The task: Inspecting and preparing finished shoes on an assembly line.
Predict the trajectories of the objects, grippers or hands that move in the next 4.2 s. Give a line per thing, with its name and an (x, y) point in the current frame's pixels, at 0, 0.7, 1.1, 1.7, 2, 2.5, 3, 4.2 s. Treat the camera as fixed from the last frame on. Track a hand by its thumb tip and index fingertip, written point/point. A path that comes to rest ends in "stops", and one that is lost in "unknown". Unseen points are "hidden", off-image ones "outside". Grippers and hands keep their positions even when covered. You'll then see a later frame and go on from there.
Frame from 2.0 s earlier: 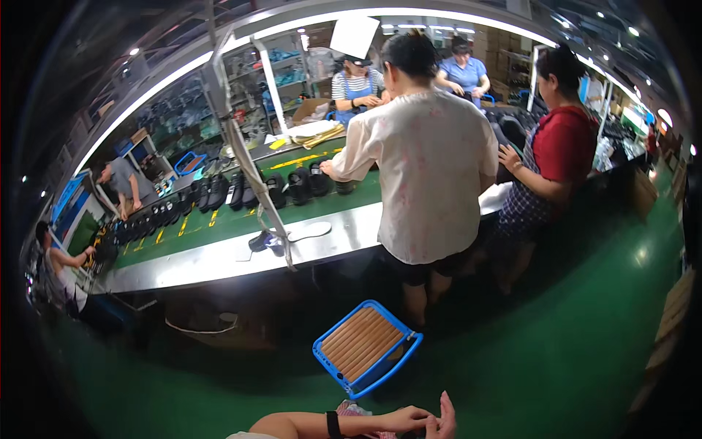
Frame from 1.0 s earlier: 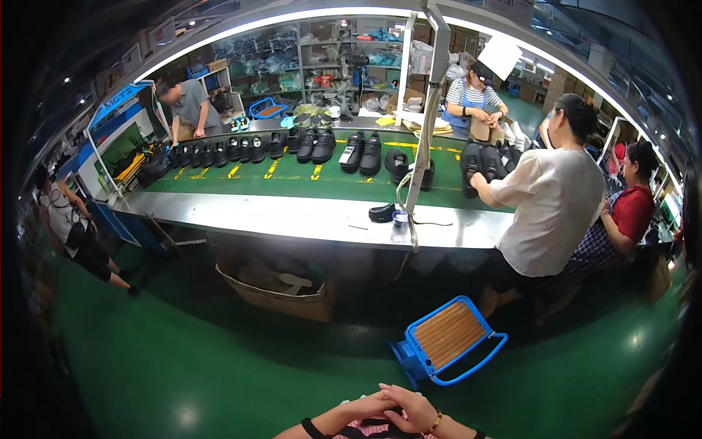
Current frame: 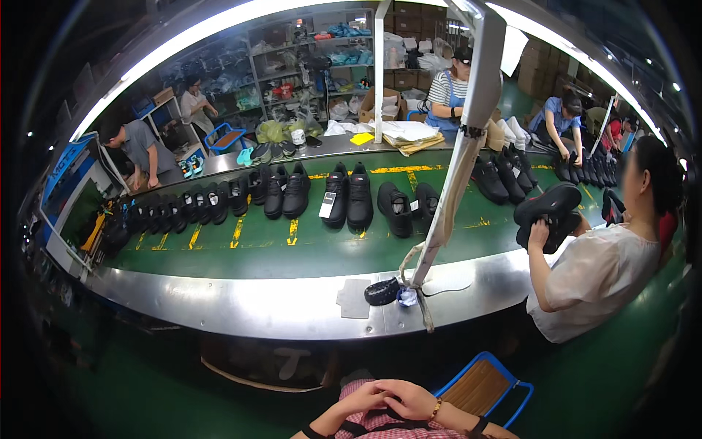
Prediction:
black sneaker with white hang tag: (335, 196) (335, 196) (335, 196) (335, 196) (343, 201) (328, 217) (296, 258) (284, 275)
black sneaker without hang tag: (360, 199) (360, 199) (360, 199) (360, 199) (364, 197) (350, 200) (288, 214) (218, 232)
left hand: (391, 391)/(398, 387) (386, 324)/(385, 335) (361, 238)/(360, 238) (355, 201)/(354, 179) (354, 203)/(352, 187) (333, 209)/(334, 201) (274, 253)/(268, 251) (268, 261)/(258, 259)
right hand: (387, 400)/(379, 385) (381, 329)/(384, 317) (404, 361)/(410, 360) (397, 378)/(401, 378) (394, 381)/(400, 378) (387, 371)/(389, 372) (365, 320)/(364, 315) (303, 314)/(293, 300)

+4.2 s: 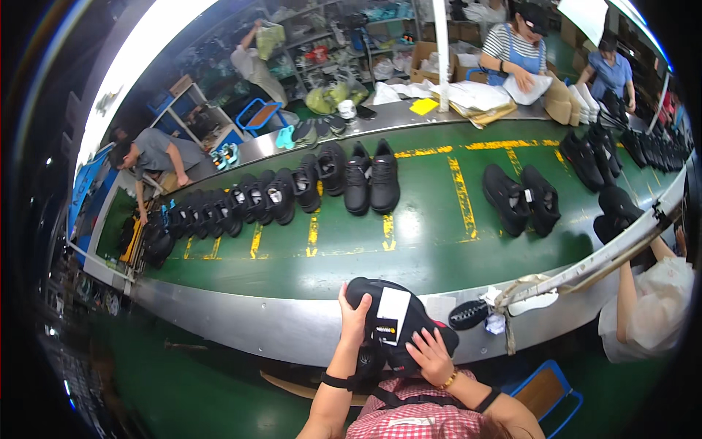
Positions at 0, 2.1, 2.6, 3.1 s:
black sneaker with white hang tag: (399, 318) (366, 367) (358, 374) (349, 375)
left hand: (369, 296)/(349, 285) (364, 373)/(341, 338) (355, 380)/(331, 344) (346, 379)/(324, 344)
right hand: (421, 356)/(410, 345) (366, 358)/(360, 339) (348, 368)/(349, 346) (341, 368)/(347, 346)

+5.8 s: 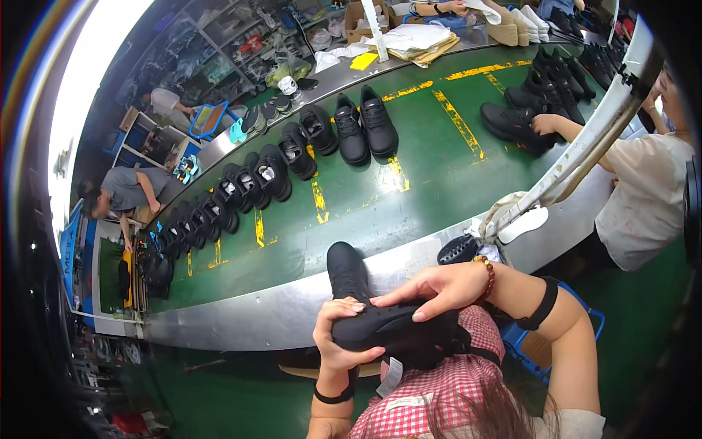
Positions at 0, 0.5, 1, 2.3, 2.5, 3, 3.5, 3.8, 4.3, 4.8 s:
black sneaker with white hang tag: (399, 333) (387, 317) (359, 294) (413, 257) (407, 263) (390, 268) (360, 278) (345, 279) (335, 283) (331, 288)
black sneaker without hang tag: (349, 277) (349, 277) (349, 277) (329, 297) (323, 301) (250, 316) stops
right hand: (413, 321)/(379, 306) (402, 257)/(390, 261) (423, 318)/(412, 279) (434, 275)/(426, 275) (428, 272)/(421, 276) (405, 285)/(395, 282) (387, 303)/(378, 295) (381, 314)/(372, 303) (372, 325)/(364, 306) (367, 323)/(357, 309)

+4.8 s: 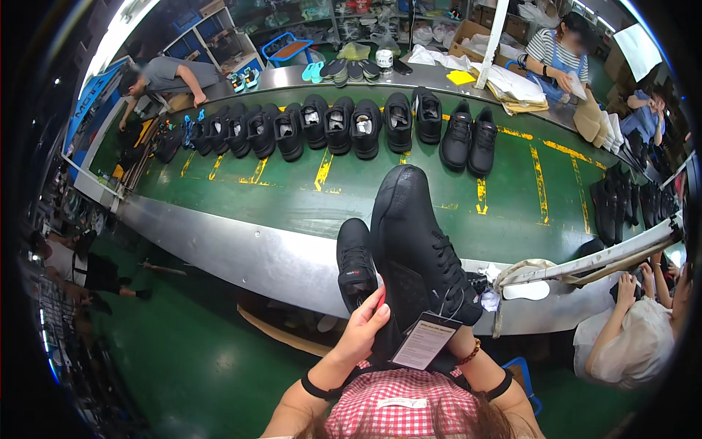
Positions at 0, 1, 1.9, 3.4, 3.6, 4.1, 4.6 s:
black sneaker with white hang tag: (416, 266) (384, 266) (430, 261) (419, 261) (417, 259) (412, 255) (405, 257)
left hand: (388, 311)/(387, 286) (363, 296)/(373, 280) (399, 300)/(397, 274) (388, 309)/(387, 284) (386, 306)/(383, 279) (378, 319)/(376, 292) (365, 321)/(364, 301)
right hand: (429, 312)/(428, 295) (412, 316)/(410, 291) (441, 296)/(434, 284) (428, 297)/(421, 293) (426, 294)/(421, 289) (433, 282)/(416, 274) (424, 282)/(410, 270)

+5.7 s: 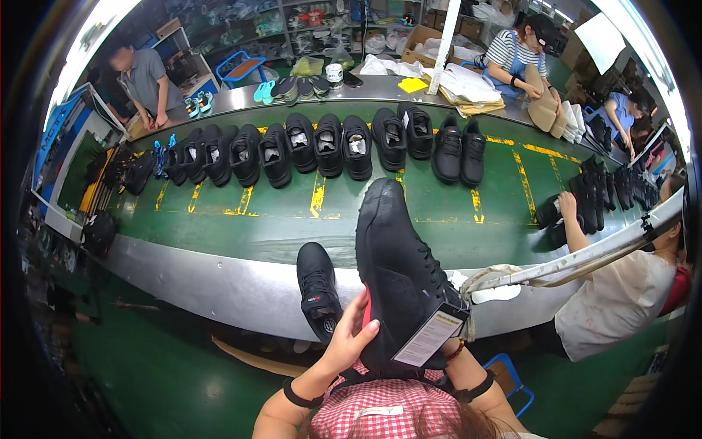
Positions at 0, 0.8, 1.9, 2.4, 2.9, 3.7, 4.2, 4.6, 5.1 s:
black sneaker with white hang tag: (401, 274) (368, 275) (365, 285) (351, 284) (353, 298) (352, 293) (351, 288) (348, 293) (353, 298)
left hand: (378, 322)/(365, 292) (379, 304)/(317, 265) (366, 327)/(353, 285) (368, 374)/(377, 334) (348, 338)/(340, 286) (353, 317)/(351, 273) (277, 331)/(279, 284) (313, 396)/(347, 363) (310, 390)/(320, 357)
right hand: (420, 313)/(413, 295) (390, 320)/(388, 305) (390, 321)/(379, 302) (376, 328)/(374, 310) (369, 335)/(366, 314) (372, 333)/(367, 316) (368, 323)/(364, 306) (364, 329)/(360, 313) (359, 321)/(354, 303)

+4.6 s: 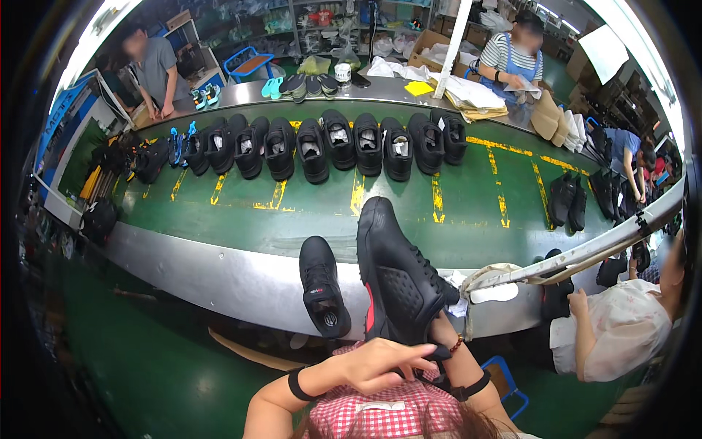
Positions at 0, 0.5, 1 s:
left hand: (396, 374)/(426, 337) (381, 372)/(391, 338) (313, 309)/(281, 292)

